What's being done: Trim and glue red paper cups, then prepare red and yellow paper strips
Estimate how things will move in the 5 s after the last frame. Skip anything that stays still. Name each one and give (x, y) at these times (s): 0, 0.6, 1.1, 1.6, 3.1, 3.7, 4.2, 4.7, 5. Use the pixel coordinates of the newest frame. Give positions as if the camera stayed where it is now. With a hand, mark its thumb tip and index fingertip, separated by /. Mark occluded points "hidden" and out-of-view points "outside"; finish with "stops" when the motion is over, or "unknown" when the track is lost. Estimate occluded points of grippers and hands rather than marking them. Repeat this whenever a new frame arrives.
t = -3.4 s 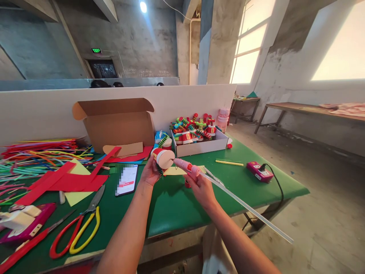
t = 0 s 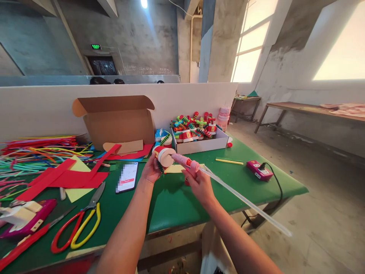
pink hot glue gun: (189, 164) (185, 168) (187, 166) (186, 167) hidden (188, 169) (196, 167) (204, 165) (235, 173)

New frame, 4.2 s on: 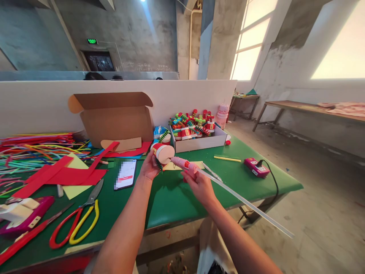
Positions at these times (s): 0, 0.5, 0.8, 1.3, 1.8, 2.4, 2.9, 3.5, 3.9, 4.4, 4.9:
red and white paper cup robot: (163, 152) (162, 153) (159, 152) (161, 153) (162, 153) (154, 149) (159, 151) (159, 152) stops
pink hot glue gun: (194, 164) (203, 162) (232, 169) (234, 174) stops
small red paper roll: (185, 179) (185, 179) (185, 179) (185, 179) (184, 178) (178, 154) stops
left hand: (154, 147)/(161, 145) (154, 147)/(159, 144) (151, 146)/(156, 144) (152, 147)/(157, 145) (154, 148)/(157, 144) (144, 146)/(148, 143) (152, 147)/(154, 145) (153, 147)/(155, 145) (154, 147)/(156, 145) (156, 148)/(158, 146) (158, 149)/(159, 147)

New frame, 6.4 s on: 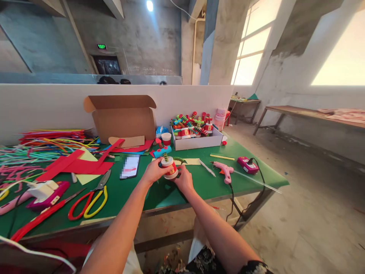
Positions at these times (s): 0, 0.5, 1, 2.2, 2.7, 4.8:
red and white paper cup robot: (169, 167) (172, 170) (172, 170) (208, 125) (214, 121) (220, 117)
left hand: (172, 168)/(169, 162) (176, 172)/(174, 163) (178, 173)/(174, 163) (186, 175)/(188, 176) (186, 175)/(186, 182) unknown
right hand: (169, 178)/(175, 170) (181, 180)/(179, 176) (174, 174)/(174, 162) (205, 127)/(208, 121) (211, 122)/(215, 117) (219, 117)/(223, 113)

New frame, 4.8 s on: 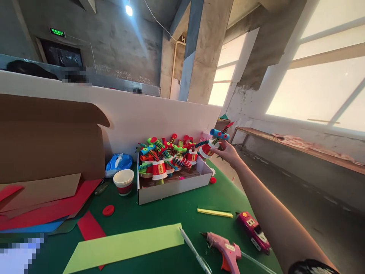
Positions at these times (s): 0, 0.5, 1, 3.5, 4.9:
red and white paper cup robot: (209, 148) (201, 157) (216, 154) (200, 162) (198, 165)
right hand: (209, 149)/(213, 142) (201, 157)/(204, 151) (217, 155)/(219, 147) (198, 159)/(204, 159) (199, 162)/(203, 164)

